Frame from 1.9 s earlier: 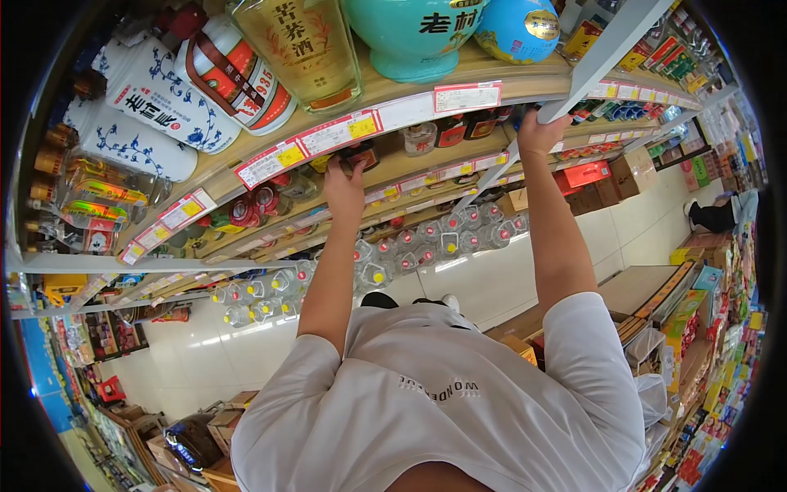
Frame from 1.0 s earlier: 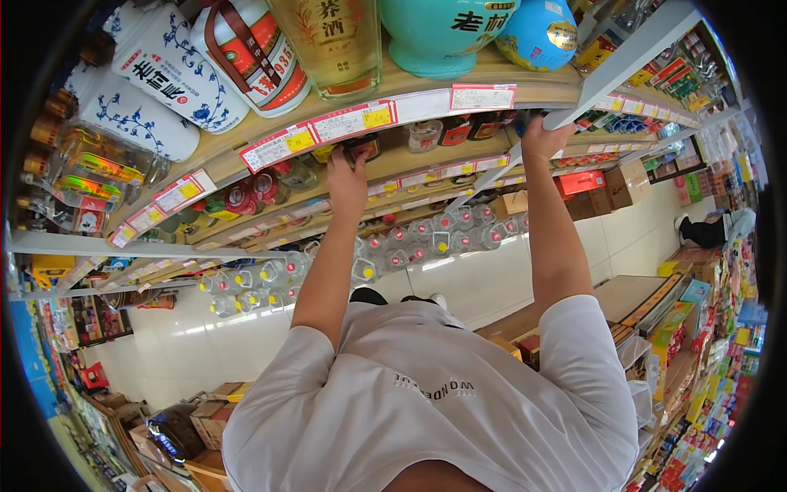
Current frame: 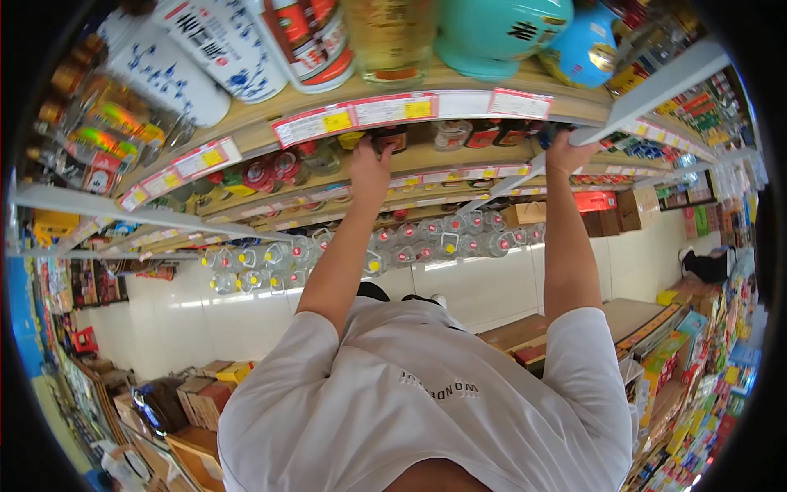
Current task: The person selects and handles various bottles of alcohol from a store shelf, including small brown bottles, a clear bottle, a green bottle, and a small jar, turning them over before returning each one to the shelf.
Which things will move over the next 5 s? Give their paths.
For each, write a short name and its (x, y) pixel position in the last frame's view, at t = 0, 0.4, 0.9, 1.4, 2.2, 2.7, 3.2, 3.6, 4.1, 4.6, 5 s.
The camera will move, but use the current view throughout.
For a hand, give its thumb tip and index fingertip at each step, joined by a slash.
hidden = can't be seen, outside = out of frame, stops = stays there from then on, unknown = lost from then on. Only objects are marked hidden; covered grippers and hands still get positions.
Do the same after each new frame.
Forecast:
green bottle with yellow label: (232, 182) (232, 182) (232, 182) (232, 178) (238, 174) (238, 180) (214, 208) (248, 228) (240, 241) (246, 237) (248, 241)
left hand: (393, 147)/(369, 136) (369, 173)/(355, 160) (242, 219)/(231, 214) (222, 180)/(208, 173) (229, 184)/(218, 180) (227, 182)/(218, 178) (193, 213)/(187, 212) (195, 222)/(205, 229) (185, 223)/(205, 220) stops

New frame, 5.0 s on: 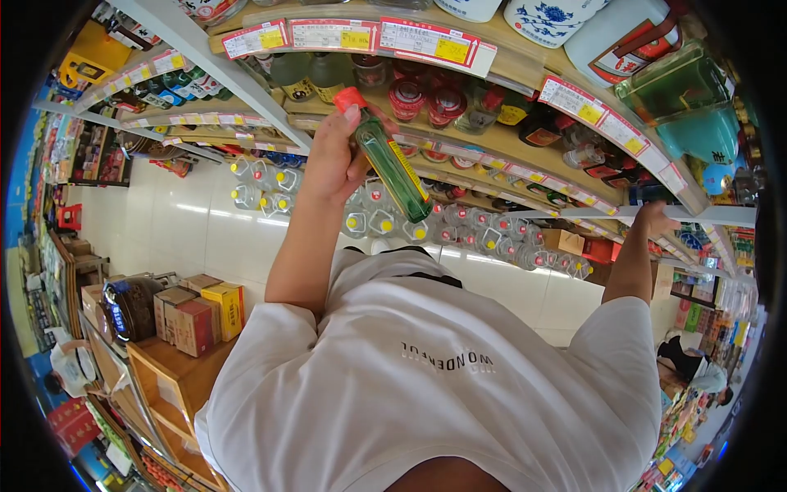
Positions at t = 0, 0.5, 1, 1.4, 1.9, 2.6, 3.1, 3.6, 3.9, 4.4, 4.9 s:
green bottle with yellow label: (390, 164) (397, 169) (361, 164) (374, 165) (364, 143) (413, 153) (521, 133) (514, 125) stops
left hand: (348, 108)/(378, 116) (363, 122)/(382, 122) (326, 106)/(350, 111) (333, 103)/(355, 108) (328, 97)/(327, 113) (421, 124)/(406, 116) (550, 137)/(527, 109) (542, 126)/(533, 101) stops

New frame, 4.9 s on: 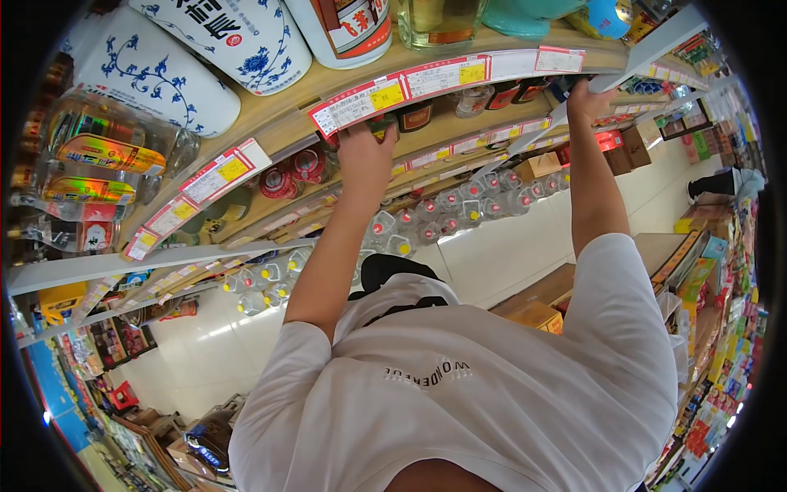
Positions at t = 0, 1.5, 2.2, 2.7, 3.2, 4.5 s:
clear flat bottle with red cap: hidden (336, 150) (337, 200) (291, 269) (249, 324) (235, 217)
left hand: (392, 125)/(358, 104) (348, 143)/(329, 136) (335, 196)/(315, 191) (249, 242)/(257, 233) (216, 278)/(235, 289) (232, 215)/(221, 214)

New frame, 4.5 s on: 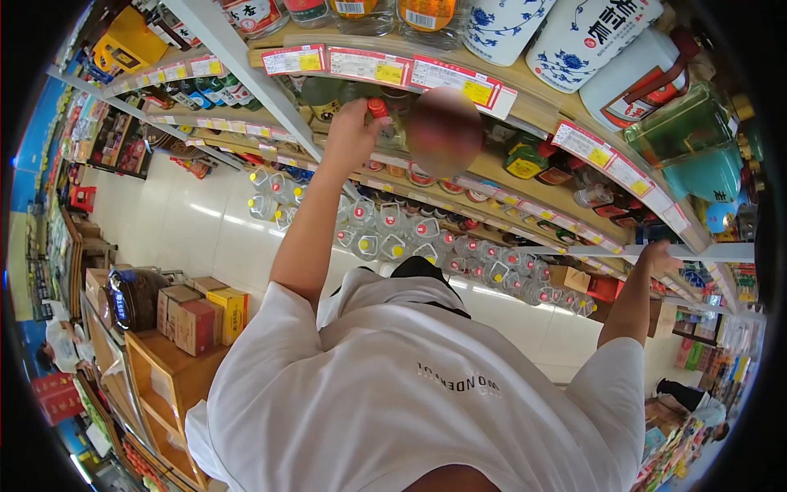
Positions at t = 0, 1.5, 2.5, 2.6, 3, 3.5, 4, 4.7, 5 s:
small clear jar with red lid: hidden (432, 129) (430, 156) (431, 165) (433, 193) (408, 220) (520, 232) (581, 200) (584, 202)
left hand: (385, 120)/(375, 110) (439, 151)/(420, 122) (436, 178)/(424, 154) (436, 186)/(427, 161) (405, 193)/(415, 159) (363, 185)/(447, 181) (524, 254)/(529, 216) (589, 216)/(595, 190) (596, 218)/(600, 193)

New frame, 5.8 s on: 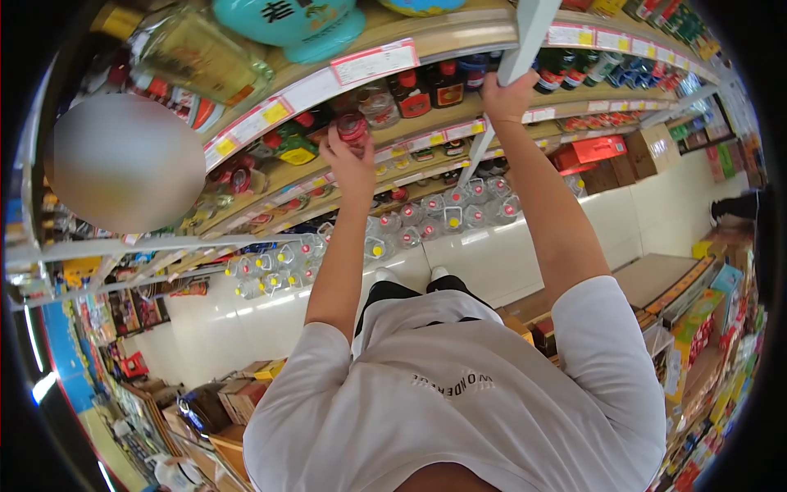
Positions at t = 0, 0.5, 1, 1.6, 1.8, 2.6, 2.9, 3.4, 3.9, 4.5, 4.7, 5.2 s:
small brown bottle with red cap: (317, 127) (314, 129) (318, 131) (276, 209) (251, 257) (211, 301) (209, 302) (211, 300) (218, 324) (229, 298) (224, 245) (222, 194)
left hand: (369, 140)/(333, 124) (318, 128)/(285, 128) (316, 127)/(297, 126) (232, 218)/(229, 208) (195, 253)/(206, 241) (165, 289)/(175, 279) (165, 292)/(175, 281) (172, 288)/(181, 278) (180, 314)/(189, 305) (194, 290)/(200, 275) (202, 248)/(197, 248) (209, 193)/(197, 188)
right hand: (492, 72)/(518, 66) (493, 70)/(520, 66) (494, 72)/(523, 67) (490, 70)/(534, 65) (491, 68)/(530, 71) (486, 65)/(523, 73) (487, 67)/(521, 73) (494, 69)/(530, 71) (494, 68)/(527, 76) (488, 68)/(523, 75) (496, 68)/(530, 74) (491, 65)/(530, 69)

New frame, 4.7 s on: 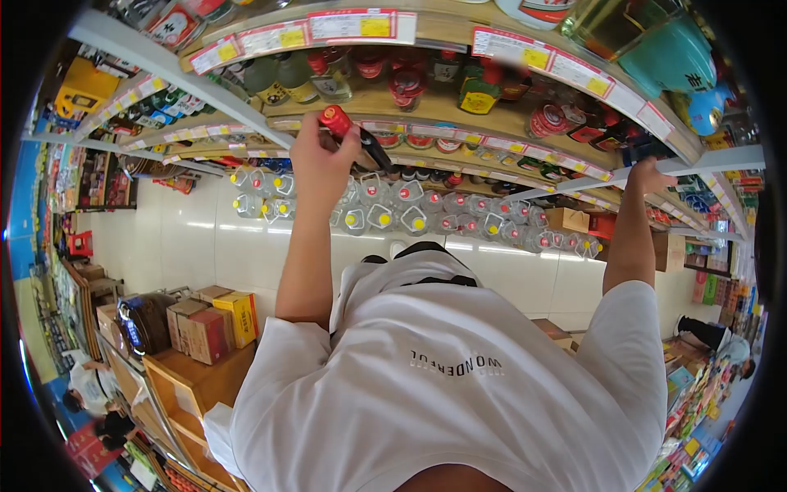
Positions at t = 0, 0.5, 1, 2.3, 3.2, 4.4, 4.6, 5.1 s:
small brown bottle with red cap: (364, 143) (373, 82) (374, 77) stops
small clear jar with red lid: (406, 87) (406, 87) (406, 87) (411, 88) (414, 94) (411, 142) (397, 145) (383, 142)
left hand: (355, 128)/(338, 124) (374, 70)/(357, 55) (379, 64)/(362, 56) (435, 92)/(408, 76) (431, 96)/(406, 78) (374, 105)/(408, 102) (358, 108)/(406, 104) (345, 108)/(407, 113)

